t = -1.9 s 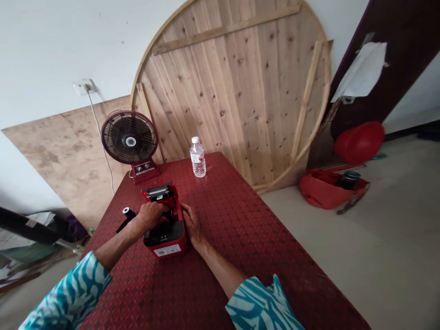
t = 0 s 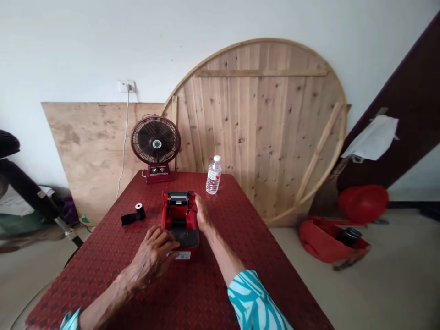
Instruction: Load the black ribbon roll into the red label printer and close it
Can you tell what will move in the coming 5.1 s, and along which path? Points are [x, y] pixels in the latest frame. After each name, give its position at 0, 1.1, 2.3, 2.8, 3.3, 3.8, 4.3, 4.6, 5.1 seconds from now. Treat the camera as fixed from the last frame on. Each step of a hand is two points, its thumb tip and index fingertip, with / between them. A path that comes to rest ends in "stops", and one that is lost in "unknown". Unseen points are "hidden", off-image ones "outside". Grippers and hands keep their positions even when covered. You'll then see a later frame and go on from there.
black ribbon roll: [179, 223] [179, 223] [179, 223] [179, 223] [181, 223] [153, 191] [158, 206] stops
left hand: [176, 252]/[181, 248] [166, 221]/[165, 211] [162, 234]/[162, 212] [169, 222]/[175, 216] [178, 228]/[183, 224] [151, 196]/[157, 188] [164, 205]/[162, 202] [140, 203]/[140, 201] [141, 211]/[141, 210]
right hand: [198, 197]/[190, 195] [196, 217]/[194, 211] stops

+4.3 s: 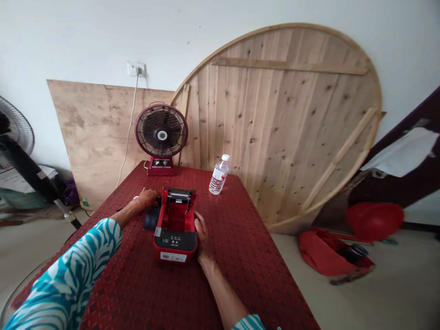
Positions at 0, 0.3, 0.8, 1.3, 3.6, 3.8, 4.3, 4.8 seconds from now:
black ribbon roll: [136, 199] [136, 199] [138, 201] [179, 218] hidden hidden hidden hidden
left hand: [163, 199]/[162, 196] [138, 195]/[138, 193] [138, 204]/[139, 202] [176, 223]/[179, 216] [165, 251]/[174, 249] [166, 253]/[174, 251] [162, 214]/[161, 206] [160, 217]/[164, 207]
right hand: [197, 219]/[193, 212] [196, 219]/[193, 212] [197, 219]/[193, 212] [196, 218]/[192, 210] [202, 203]/[193, 205] [196, 216]/[194, 213] stops

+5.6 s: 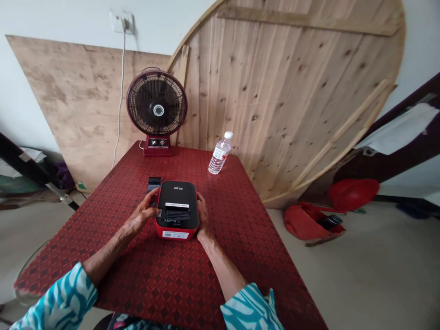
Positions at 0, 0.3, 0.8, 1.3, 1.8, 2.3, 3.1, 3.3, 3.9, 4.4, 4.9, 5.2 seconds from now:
black ribbon roll: [154, 182] [154, 182] [154, 182] [154, 182] [154, 182] [154, 182] [155, 179] [148, 176] [176, 197] [176, 198] [174, 202] [178, 202]
black ribbon roll: hidden [176, 206] [176, 206] [176, 201] [148, 173] [142, 178] hidden hidden [142, 176] stops
left hand: [158, 210]/[160, 187] [158, 210]/[160, 188] [160, 206]/[166, 188] [178, 205]/[182, 204] [148, 177]/[151, 166] [145, 178]/[143, 174] [153, 183]/[158, 178] [145, 181]/[151, 175] [174, 205]/[182, 197] [173, 198]/[180, 193] [178, 202]/[182, 198] [177, 213]/[179, 213]

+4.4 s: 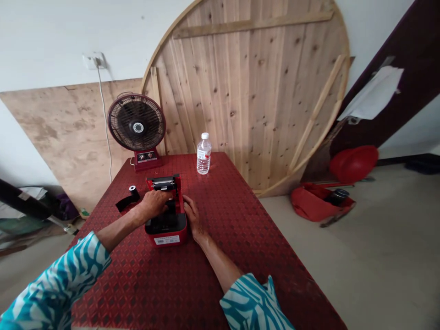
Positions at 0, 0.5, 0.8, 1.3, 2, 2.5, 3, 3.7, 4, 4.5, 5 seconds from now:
left hand: [164, 207]/[170, 200] [167, 209]/[172, 204] [164, 220]/[167, 219] [163, 235]/[169, 234] [162, 237]/[168, 232] [160, 237]/[167, 232] [153, 208]/[151, 198] [151, 216]/[152, 199] [151, 217]/[152, 199] [150, 217]/[150, 199] [158, 208]/[160, 200]
right hand: [185, 203]/[182, 196] [185, 204]/[182, 196] [185, 203]/[182, 195] [185, 203]/[182, 196] [184, 179]/[179, 177] [182, 200]/[182, 194] [182, 201]/[181, 192] [186, 202]/[181, 195] stops

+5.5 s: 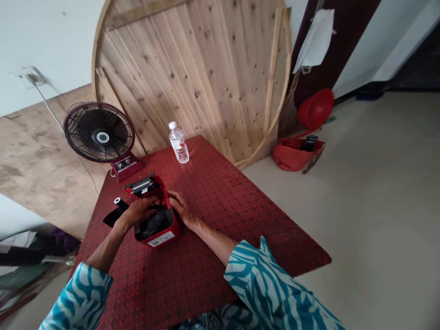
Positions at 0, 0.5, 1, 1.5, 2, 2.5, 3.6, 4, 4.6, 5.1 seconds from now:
black ribbon roll: [155, 210] [100, 201] [127, 198] stops
black ribbon roll: [120, 204] [120, 204] [120, 204] [120, 204] [117, 206] [150, 207] [153, 213] [151, 213] hidden hidden
left hand: [158, 213]/[158, 205] [104, 204]/[102, 191] [132, 197]/[129, 197] [115, 204]/[115, 201] [117, 206]/[116, 205] [149, 211]/[151, 203] [148, 225]/[151, 221] [149, 236]/[154, 234] [151, 241]/[156, 234] [134, 229]/[141, 220]

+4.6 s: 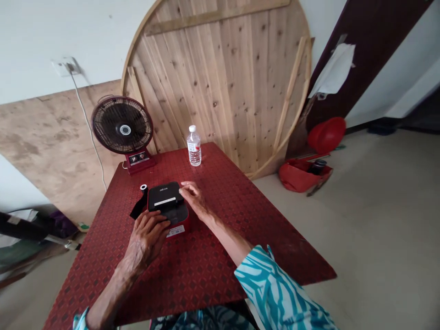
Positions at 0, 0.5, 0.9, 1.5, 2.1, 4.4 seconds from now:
black ribbon roll: hidden hidden hidden hidden [166, 202] [136, 194]
left hand: [167, 230]/[171, 225] [150, 217]/[156, 210] [148, 217]/[154, 211] [152, 215]/[151, 200] [152, 214]/[150, 200] [141, 190]/[141, 186]
right hand: [181, 189]/[180, 192] [182, 195]/[180, 188] stops

